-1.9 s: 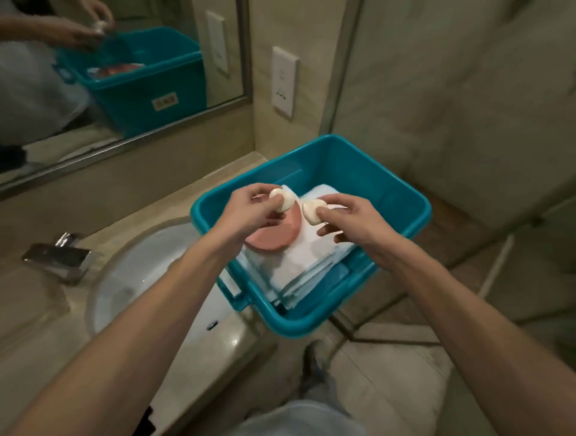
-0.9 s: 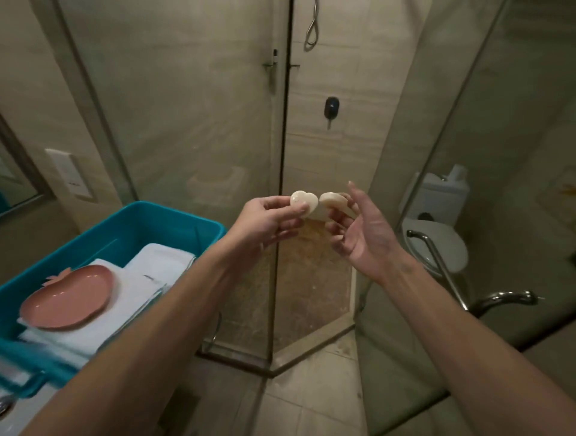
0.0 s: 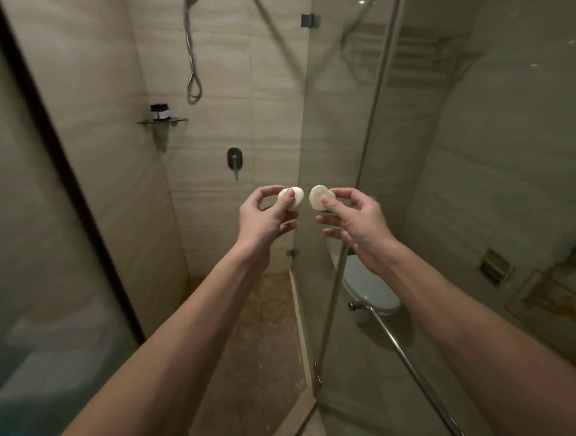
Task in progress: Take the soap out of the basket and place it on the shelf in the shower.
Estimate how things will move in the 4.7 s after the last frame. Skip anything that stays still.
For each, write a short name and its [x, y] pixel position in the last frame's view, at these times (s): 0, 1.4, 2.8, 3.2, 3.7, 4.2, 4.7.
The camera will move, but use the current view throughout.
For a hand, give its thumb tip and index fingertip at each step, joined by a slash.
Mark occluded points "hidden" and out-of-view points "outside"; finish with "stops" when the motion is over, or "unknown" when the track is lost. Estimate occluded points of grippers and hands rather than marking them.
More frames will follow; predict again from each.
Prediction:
small white heart-shaped soap: [292, 197] [184, 111] [176, 114] [176, 116] [176, 118] hidden hidden
small white rounded soap: [320, 198] [211, 112] [184, 114] [181, 116] stops
left hand: [293, 192]/[287, 191] [184, 109]/[180, 110] [177, 113]/[173, 111] [176, 114]/[171, 113] [177, 115]/[172, 117] [171, 117]/[171, 119] [173, 118]/[172, 119]
right hand: [323, 195]/[326, 194] [213, 110]/[216, 111] [184, 114]/[188, 112] [180, 114]/[184, 114] [181, 116]/[183, 114] [179, 117]/[179, 117] [179, 115]/[179, 114]

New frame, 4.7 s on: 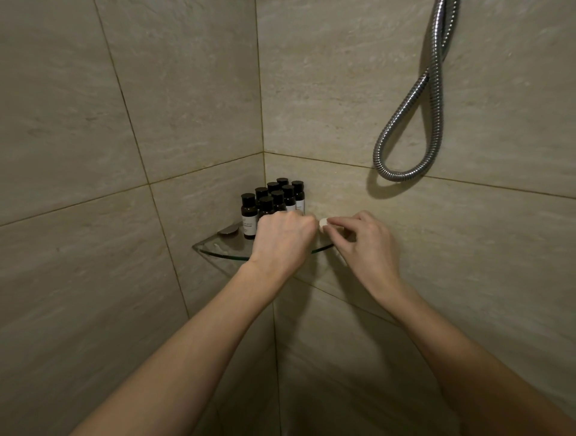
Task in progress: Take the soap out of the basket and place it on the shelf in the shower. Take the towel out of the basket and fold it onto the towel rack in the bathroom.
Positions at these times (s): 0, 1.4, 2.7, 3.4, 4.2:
left hand: [305, 231]/[298, 235] outside unknown

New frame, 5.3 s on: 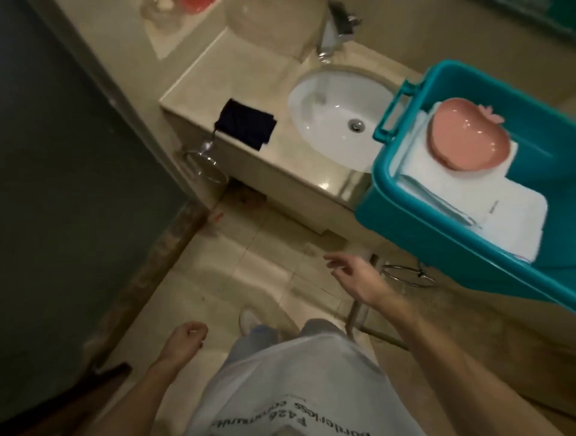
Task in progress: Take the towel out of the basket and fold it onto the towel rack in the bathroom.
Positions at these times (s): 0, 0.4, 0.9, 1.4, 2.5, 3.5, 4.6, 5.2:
pink apple-shaped dish: [468, 136] [468, 136] [468, 136] [503, 167] [524, 217] [524, 217] [524, 217] hidden
white towel with blue logo: [445, 180] [445, 180] [445, 180] [445, 180] [459, 164] [469, 159] outside hidden
left hand: [204, 330]/[206, 331] [263, 202]/[267, 198] [452, 98]/[457, 87] [484, 117]/[479, 98] [472, 116]/[444, 96] [481, 103]/[467, 97] outside unknown
right hand: [334, 270]/[324, 257] [382, 172]/[368, 152] [515, 125]/[522, 116] [549, 142]/[539, 141] [510, 140]/[510, 149] [517, 146]/[513, 149] unknown

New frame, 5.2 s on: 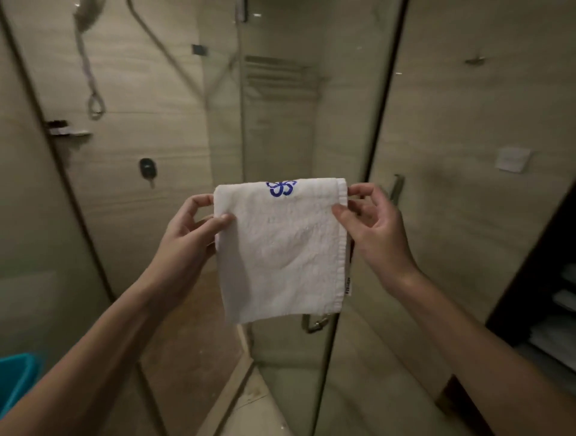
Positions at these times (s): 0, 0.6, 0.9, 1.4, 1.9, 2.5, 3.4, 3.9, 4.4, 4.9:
white towel with blue logo: [282, 249] [467, 217] [492, 196] [456, 149] [408, 124] [354, 100] [295, 82] [274, 71] [249, 55] [246, 49]
left hand: [231, 217]/[228, 205] [435, 179]/[436, 170] [463, 161]/[459, 149] [435, 123]/[437, 117] [392, 104]/[388, 98] [335, 89]/[332, 76] [279, 70]/[277, 59] [260, 60]/[257, 50] [238, 40]/[230, 29] [235, 39]/[229, 33]
right hand: [335, 205]/[346, 195] [524, 187]/[525, 177] [552, 160]/[557, 156] [495, 127]/[500, 122] [429, 109]/[434, 101] [362, 89]/[366, 80] [305, 72]/[307, 65] [283, 58]/[285, 51] [260, 43]/[262, 36] [255, 41]/[257, 33]

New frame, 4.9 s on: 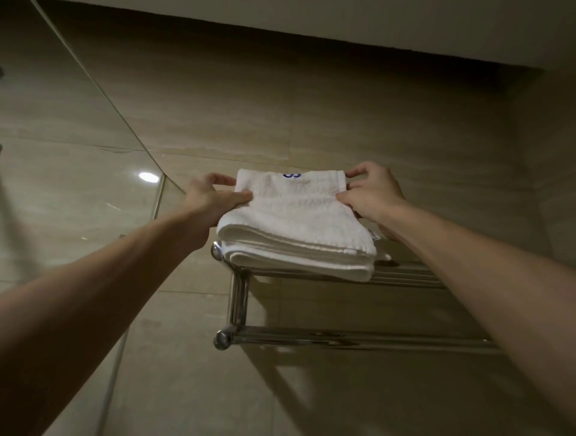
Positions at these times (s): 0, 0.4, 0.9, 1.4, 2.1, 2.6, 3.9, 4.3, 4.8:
white towel with blue logo: [293, 221] [298, 221] [304, 239] [336, 243] [379, 255] hidden hidden hidden hidden
left hand: [254, 192]/[237, 182] [256, 205]/[240, 189] [268, 194]/[272, 207] [328, 243]/[284, 252] outside unknown
right hand: [335, 201]/[344, 176] [338, 199]/[343, 180] [317, 215]/[316, 219] [327, 246]/[335, 259] outside unknown

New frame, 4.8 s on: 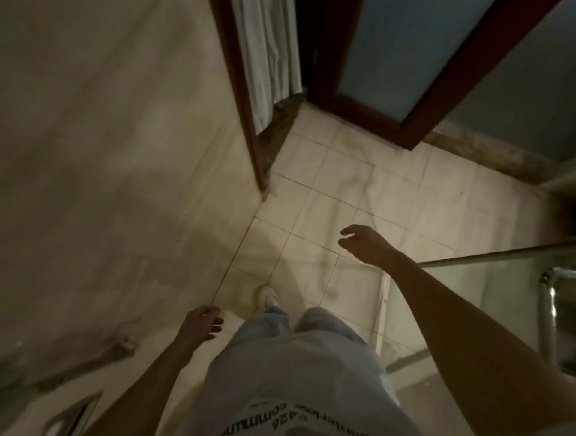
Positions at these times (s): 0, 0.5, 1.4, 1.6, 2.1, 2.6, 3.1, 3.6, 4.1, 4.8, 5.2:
left hand: [216, 312]/[219, 315] [258, 231]/[258, 235] [336, 121]/[337, 127] [358, 102]/[356, 108] [464, 88]/[458, 87] [553, 100]/[546, 107] outside outside outside outside outside
right hand: [337, 242]/[339, 236] [379, 275]/[383, 275] [462, 157]/[448, 160] [479, 147]/[471, 147] [475, 194]/[467, 198] outside/[570, 192] outside outside outside outside outside

